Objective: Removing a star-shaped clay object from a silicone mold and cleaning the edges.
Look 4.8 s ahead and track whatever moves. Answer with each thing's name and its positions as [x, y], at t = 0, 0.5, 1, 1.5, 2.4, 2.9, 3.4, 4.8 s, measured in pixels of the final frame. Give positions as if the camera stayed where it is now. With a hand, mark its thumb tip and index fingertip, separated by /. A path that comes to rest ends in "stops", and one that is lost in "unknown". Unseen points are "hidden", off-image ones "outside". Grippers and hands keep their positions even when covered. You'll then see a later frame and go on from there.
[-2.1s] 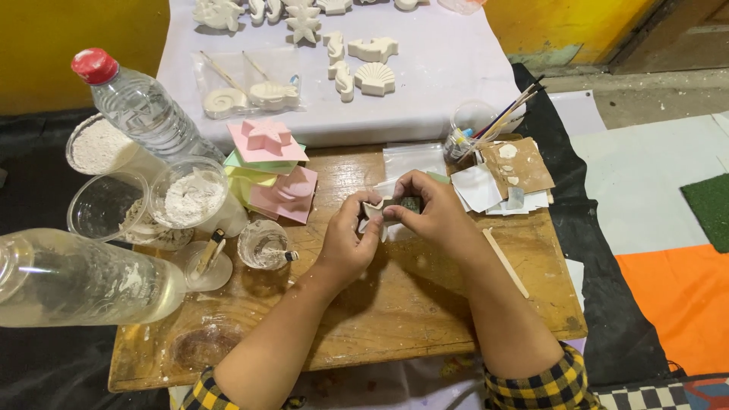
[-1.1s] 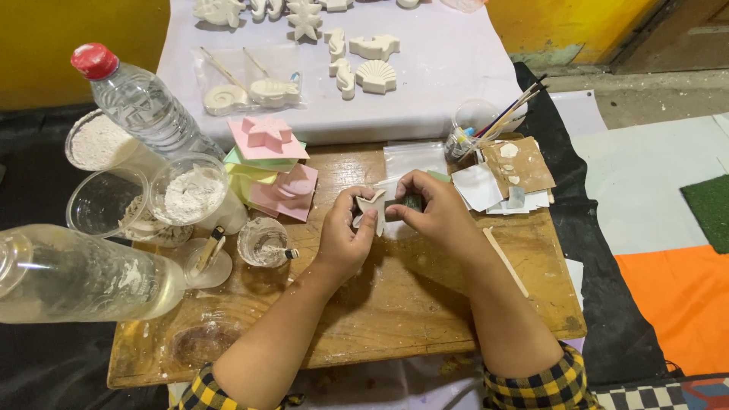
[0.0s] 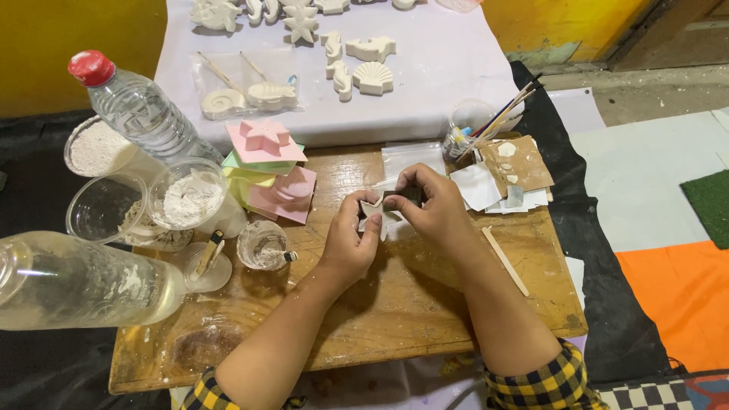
left hand: [377, 216]/[376, 202] [379, 217]/[376, 202] [373, 216]/[374, 201] [371, 213]/[374, 199] [369, 203]/[364, 181] [383, 220]/[369, 188] [385, 221]/[369, 191] [388, 224]/[375, 193]

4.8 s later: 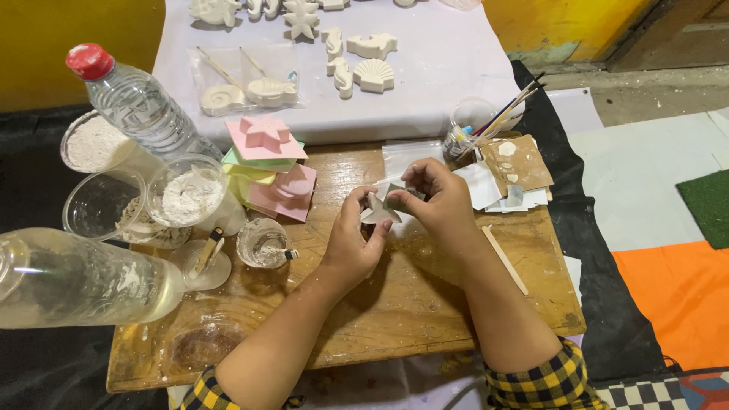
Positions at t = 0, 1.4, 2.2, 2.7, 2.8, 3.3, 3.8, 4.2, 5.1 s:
white star-shaped clay cast: [378, 212] [376, 211] [376, 208] [358, 195] [356, 197] [362, 197] [363, 199] [363, 194] [374, 194]
left hand: [388, 222]/[375, 191] [391, 225]/[375, 195] [390, 225]/[375, 195] [359, 197]/[350, 176] [361, 199]/[351, 179] [357, 197]/[361, 182] [351, 198]/[360, 183] [340, 199]/[352, 185] [359, 199]/[364, 183]
right hand: [388, 192]/[403, 181] [385, 203]/[402, 191] [392, 191]/[408, 181] [401, 187]/[401, 186] [397, 188]/[398, 188] [369, 204]/[367, 187] [375, 196]/[372, 194] [392, 179]/[394, 186] [380, 189]/[382, 185]

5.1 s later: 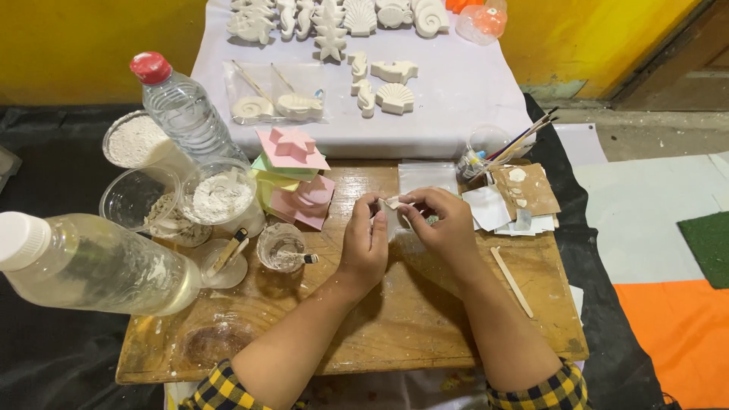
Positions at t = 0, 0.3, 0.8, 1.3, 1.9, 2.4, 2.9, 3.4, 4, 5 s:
white star-shaped clay cast: [393, 210] [394, 209] [390, 217] [392, 219] [380, 209] [389, 212] [396, 210] [372, 204] [375, 206] [386, 210]
left hand: [379, 213]/[384, 198] [381, 212]/[385, 199] [398, 231]/[388, 199] [404, 239]/[391, 201] [380, 218]/[363, 196] [371, 204]/[373, 200] [369, 203]/[368, 195] [373, 203]/[368, 189] [361, 201]/[365, 186] [401, 219]/[386, 198]
right hand: [399, 205]/[401, 202] [420, 189]/[417, 199] [394, 213]/[401, 212] [398, 210]/[403, 203] [421, 194]/[423, 211] [392, 217]/[400, 197] [406, 211]/[404, 192] [419, 220]/[422, 204] [414, 235]/[419, 230] [401, 216]/[396, 196]

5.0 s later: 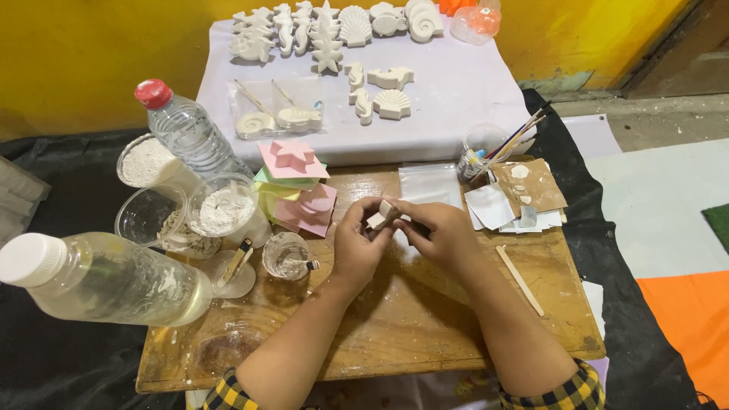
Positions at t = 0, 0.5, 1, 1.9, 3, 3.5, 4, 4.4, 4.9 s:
white star-shaped clay cast: [384, 214] [370, 204] [366, 202] [388, 231] stops
small grey-green sandpaper piece: [415, 227] [413, 243] [403, 255] [415, 209] [413, 222] stops
left hand: [400, 222]/[385, 202] [377, 209]/[359, 197] [373, 207]/[356, 195] [408, 243]/[386, 210] [410, 253]/[391, 209] [407, 248]/[390, 208] [410, 253]/[400, 213] [409, 246]/[394, 209] [405, 247]/[393, 208]
right hand: [398, 220]/[392, 200] [388, 232]/[390, 240] [380, 248]/[370, 240] [418, 204]/[418, 200] [402, 223]/[408, 219] stops

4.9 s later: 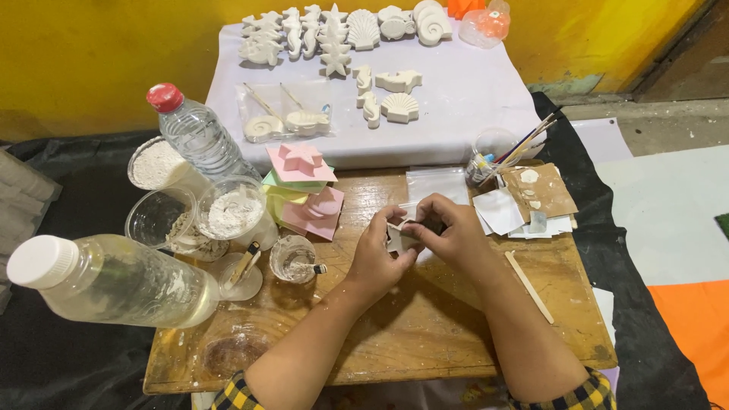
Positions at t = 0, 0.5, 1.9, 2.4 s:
right hand: [408, 226]/[416, 223] [413, 217]/[428, 214] stops

